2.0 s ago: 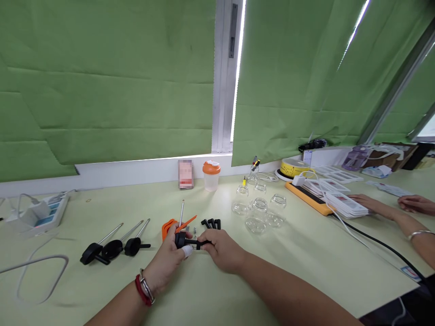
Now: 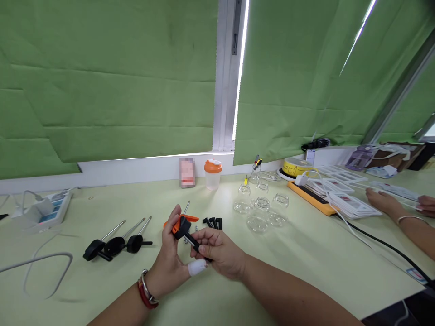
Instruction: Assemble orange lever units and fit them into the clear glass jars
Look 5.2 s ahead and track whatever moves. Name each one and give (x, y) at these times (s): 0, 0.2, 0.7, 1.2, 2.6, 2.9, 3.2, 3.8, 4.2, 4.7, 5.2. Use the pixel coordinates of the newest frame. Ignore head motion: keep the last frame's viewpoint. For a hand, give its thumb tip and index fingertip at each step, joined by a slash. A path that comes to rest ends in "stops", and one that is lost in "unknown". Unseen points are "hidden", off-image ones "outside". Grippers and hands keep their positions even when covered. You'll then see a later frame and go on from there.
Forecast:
black sprayer head with orange lever and metal tube: (183, 227) (186, 228) (189, 228) (189, 231) (190, 236) (190, 236) (190, 235) (189, 237) (189, 237) (187, 236) (185, 235)
left hand: (202, 259)/(181, 216) (202, 259)/(187, 213) (201, 266)/(189, 213) (202, 272)/(195, 217) (207, 272)/(197, 220) (208, 276)/(198, 221) (205, 267)/(198, 220) (202, 262)/(195, 220) (201, 261)/(196, 222) (200, 257)/(190, 220) (198, 258)/(190, 222)
right hand: (199, 248)/(191, 239) (199, 250)/(193, 241) (198, 251)/(190, 243) (198, 253)/(187, 252) (195, 252)/(190, 254) (196, 252)/(189, 255) (196, 250)/(190, 254) (196, 250)/(187, 253) (195, 252)/(187, 253) (198, 236)/(193, 236) (203, 237)/(198, 239)

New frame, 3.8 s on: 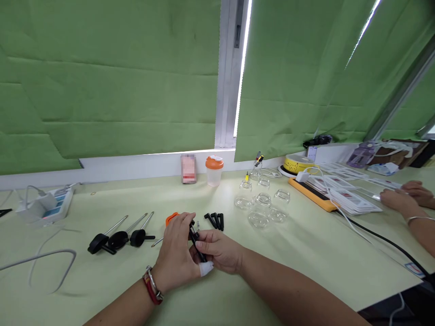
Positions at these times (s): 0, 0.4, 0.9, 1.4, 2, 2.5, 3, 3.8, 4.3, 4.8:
black sprayer head with orange lever and metal tube: (192, 231) (191, 231) (189, 231) (188, 230) (188, 238) (193, 251) (191, 250) (192, 253) (194, 261) (196, 264)
left hand: (205, 255)/(198, 215) (204, 255)/(198, 216) (202, 251)/(193, 214) (200, 251)/(193, 217) (203, 256)/(195, 225) (193, 236)/(197, 235) (192, 231)/(196, 234) (195, 233)/(196, 239) (197, 244)/(197, 246) (199, 248)/(199, 248)
right hand: (199, 244)/(190, 247) (198, 246)/(190, 247) (200, 231)/(195, 231) (204, 232)/(200, 233) (204, 244)/(203, 247) (205, 245)/(203, 247) (208, 244)/(203, 247) (195, 245)/(195, 241) (195, 255)/(194, 249) (198, 262)/(197, 252)

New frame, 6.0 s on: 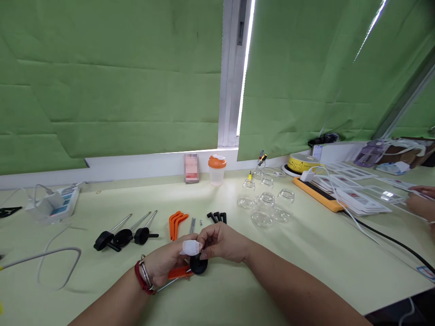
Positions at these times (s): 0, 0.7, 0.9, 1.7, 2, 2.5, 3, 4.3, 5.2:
left hand: (201, 248)/(198, 249) (200, 247)/(202, 250) (200, 246)/(201, 250) (200, 244)/(205, 246) (200, 243)/(204, 248) (199, 243)/(204, 247) (201, 242)/(202, 250) (200, 241)/(202, 248) (202, 241)/(208, 242)

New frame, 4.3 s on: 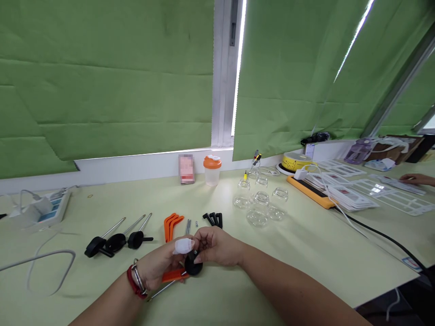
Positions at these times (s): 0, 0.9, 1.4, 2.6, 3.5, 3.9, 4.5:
left hand: (195, 243)/(197, 250) (196, 243)/(203, 243) (198, 250)/(203, 250) (196, 250)/(196, 254) (198, 247)/(198, 255) (198, 248)/(201, 253) (197, 249)/(200, 252)
right hand: (195, 267)/(196, 249) (196, 265)/(194, 254) (198, 267)/(194, 257) stops

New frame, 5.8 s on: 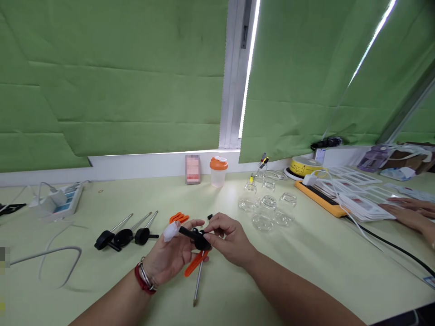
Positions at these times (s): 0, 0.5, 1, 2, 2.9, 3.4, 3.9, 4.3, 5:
black sprayer head with orange lever and metal tube: (201, 241) (194, 222) (212, 198) (211, 204) stops
black pump body with metal tube: (142, 236) (142, 236) (142, 236) (143, 238) (147, 235) (149, 234) (155, 228) (171, 238) (176, 241)
orange plastic lever: (180, 222) (180, 222) (180, 222) (180, 222) (178, 222) (177, 226) (191, 211) (215, 213) (206, 226)
orange plastic lever: (178, 218) (178, 218) (178, 218) (178, 218) (178, 218) (172, 223) (168, 229) (168, 227) (168, 224)
orange plastic lever: (173, 217) (173, 217) (173, 217) (173, 217) (173, 217) (169, 221) (164, 225) stops
left hand: (183, 221)/(204, 223) (210, 273)/(204, 228) (206, 260)/(212, 253) (158, 229)/(155, 226) (160, 224)/(158, 220) (162, 224)/(160, 220) (169, 217)/(168, 213) (179, 230)/(191, 223) (189, 234)/(198, 222)
right hand: (206, 237)/(204, 235) (198, 257)/(195, 263) (227, 210)/(226, 212) (231, 215)/(221, 206) (176, 243)/(177, 240) (184, 234)/(182, 234) (199, 218)/(199, 214) (225, 223)/(224, 220) (219, 236)/(217, 230)

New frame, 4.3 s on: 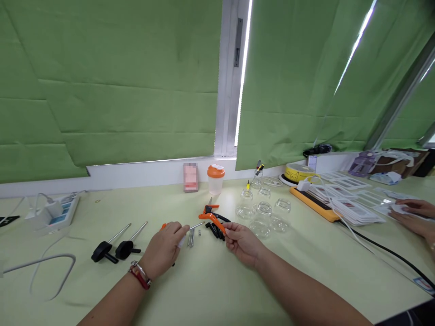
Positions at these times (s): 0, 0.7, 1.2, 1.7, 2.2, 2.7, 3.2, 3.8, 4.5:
black pump body with metal tube: (170, 246) (175, 249) (185, 253) (190, 246) (195, 250) (198, 252) (200, 258) (200, 262) (205, 273)
orange plastic lever: (213, 220) (204, 233) (206, 247) (212, 241) (210, 244) (206, 248) (202, 254) (199, 258) (211, 266)
left hand: (178, 238)/(190, 231) (187, 242)/(196, 230) (195, 254)/(205, 240) (203, 256)/(200, 242) (208, 261)/(204, 247) (211, 267)/(207, 243) (214, 272)/(210, 241) (196, 237)/(208, 235) (212, 259)/(214, 256)
right hand: (223, 230)/(222, 227) (217, 243)/(215, 237) (210, 253)/(204, 243) (215, 246)/(211, 237) (215, 250)/(210, 239) (213, 254)/(206, 249) (207, 261)/(203, 255) (204, 270)/(200, 258) (207, 278)/(205, 274)

